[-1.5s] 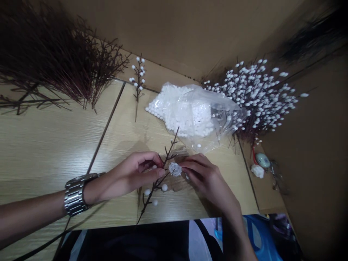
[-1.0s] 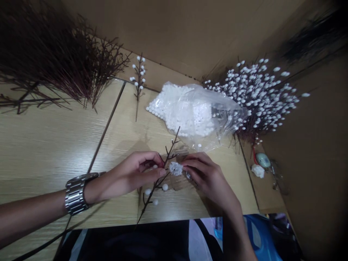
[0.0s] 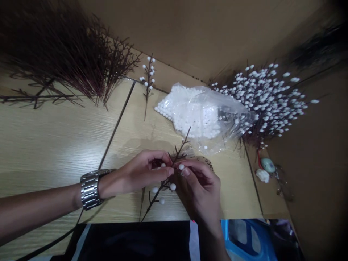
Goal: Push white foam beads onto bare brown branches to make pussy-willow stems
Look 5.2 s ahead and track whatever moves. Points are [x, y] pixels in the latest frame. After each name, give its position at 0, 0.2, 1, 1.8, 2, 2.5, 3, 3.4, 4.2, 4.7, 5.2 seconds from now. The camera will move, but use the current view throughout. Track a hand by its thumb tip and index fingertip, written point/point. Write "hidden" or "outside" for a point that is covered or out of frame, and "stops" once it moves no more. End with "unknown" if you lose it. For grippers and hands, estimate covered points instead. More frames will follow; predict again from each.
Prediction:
brown branch with white foam beads: [167, 176] [167, 176] [167, 177] [172, 174] [174, 174] [173, 178] [175, 184] [179, 186] [203, 185] [203, 185] [201, 183]
white foam bead: [182, 167] [180, 167] [178, 169] [178, 170] [179, 170] [181, 170] [182, 180] [181, 169] hidden hidden hidden
left hand: [176, 170]/[172, 172] [176, 171]/[171, 173] [175, 171]/[172, 175] [177, 171]/[176, 175] [177, 172]/[177, 176] [181, 175]/[176, 177] [178, 183]/[175, 183] [179, 170]/[181, 167] [174, 159]/[176, 167] [175, 160]/[168, 176] [177, 165]/[174, 171]
right hand: [182, 170]/[182, 166] [181, 170]/[180, 166] [180, 172]/[177, 166] [183, 174]/[178, 167] [186, 176]/[182, 168] [208, 147]/[204, 146] [196, 140]/[191, 138] [213, 135]/[209, 138] stops

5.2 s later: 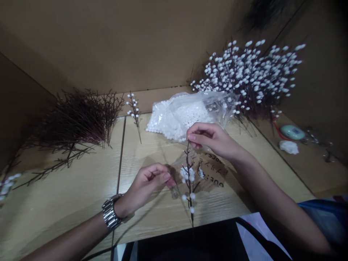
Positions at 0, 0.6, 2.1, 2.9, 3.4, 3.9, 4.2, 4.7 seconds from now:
left hand: [170, 173]/[171, 179] [175, 179]/[175, 179] [175, 179]/[174, 180] [176, 184]/[171, 185] [175, 184]/[170, 185] [175, 185]/[170, 183] [173, 183]/[167, 184] [170, 182]/[161, 183]

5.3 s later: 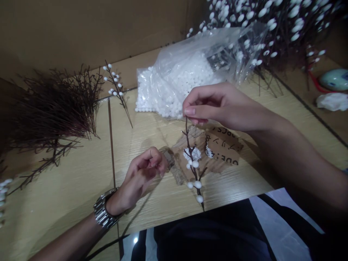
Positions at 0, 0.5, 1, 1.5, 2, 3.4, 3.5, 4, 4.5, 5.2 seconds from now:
left hand: [160, 171]/[151, 169] [157, 167]/[150, 169] [157, 171]/[149, 170] [154, 169]/[148, 169] [153, 169]/[148, 169] [159, 163]/[149, 169] [160, 162]/[151, 170] [152, 151]/[149, 164] [151, 144]/[148, 153] [160, 152]/[156, 158]

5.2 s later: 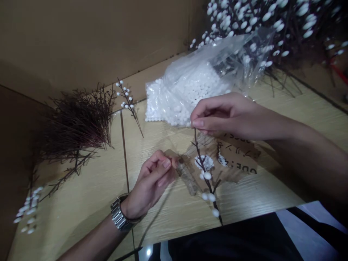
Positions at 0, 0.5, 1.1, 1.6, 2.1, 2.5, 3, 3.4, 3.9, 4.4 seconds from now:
brown branch with white foam beads: [206, 174] [205, 175] [205, 174] [210, 182] [206, 191] [192, 196] [175, 188] [172, 185] stops
white foam bead: hidden hidden hidden hidden hidden hidden [182, 145] [176, 163] [175, 169] [174, 169]
left hand: [171, 161]/[168, 168] [159, 169]/[157, 171] [161, 169]/[155, 170] [173, 170]/[166, 181] [173, 172]/[192, 170] [191, 182]/[193, 175] [176, 171]/[179, 178] [174, 171]/[177, 179] [175, 172]/[178, 182] [174, 168]/[177, 179]
right hand: [191, 127]/[193, 129] [191, 127]/[193, 129] [191, 128]/[193, 129] [195, 122]/[193, 124] [192, 128]/[193, 127] [171, 140]/[175, 137] [184, 148]/[176, 141] [182, 163]/[169, 161] [185, 165]/[166, 170] [184, 165]/[164, 169]

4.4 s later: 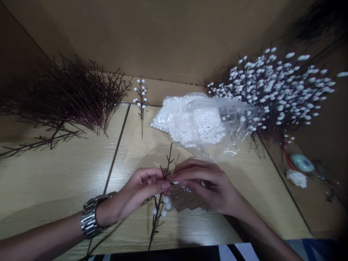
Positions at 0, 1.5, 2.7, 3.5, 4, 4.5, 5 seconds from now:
brown branch with white foam beads: [161, 196] [156, 192] [166, 213] [170, 212] [170, 205] [165, 202] [162, 200]
white foam bead: [175, 183] [169, 176] hidden [161, 188] [160, 183] [158, 179] [158, 176]
left hand: [171, 182]/[168, 192] [167, 177]/[166, 185] [177, 199]/[178, 203] [177, 192]/[172, 197] [174, 189]/[168, 196] [171, 183]/[166, 190] [170, 181]/[161, 190]
right hand: [182, 182]/[169, 181] [177, 178]/[166, 173] [185, 161]/[186, 164] [177, 158]/[175, 161] [209, 127]/[201, 126] [208, 130]/[200, 127] [199, 151]/[194, 147]

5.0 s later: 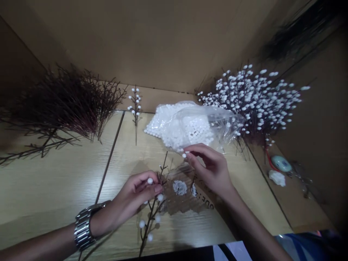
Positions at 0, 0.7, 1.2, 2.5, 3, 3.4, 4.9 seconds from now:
brown branch with white foam beads: [154, 203] [153, 204] [153, 203] [147, 203] [146, 203] stops
white foam bead: [184, 155] [175, 159] hidden [169, 178] [166, 180] [165, 180] [163, 181]
right hand: [188, 155]/[184, 152] [179, 159]/[171, 160] [183, 158]/[175, 162] [172, 181]/[165, 176] [171, 182]/[163, 178] stops

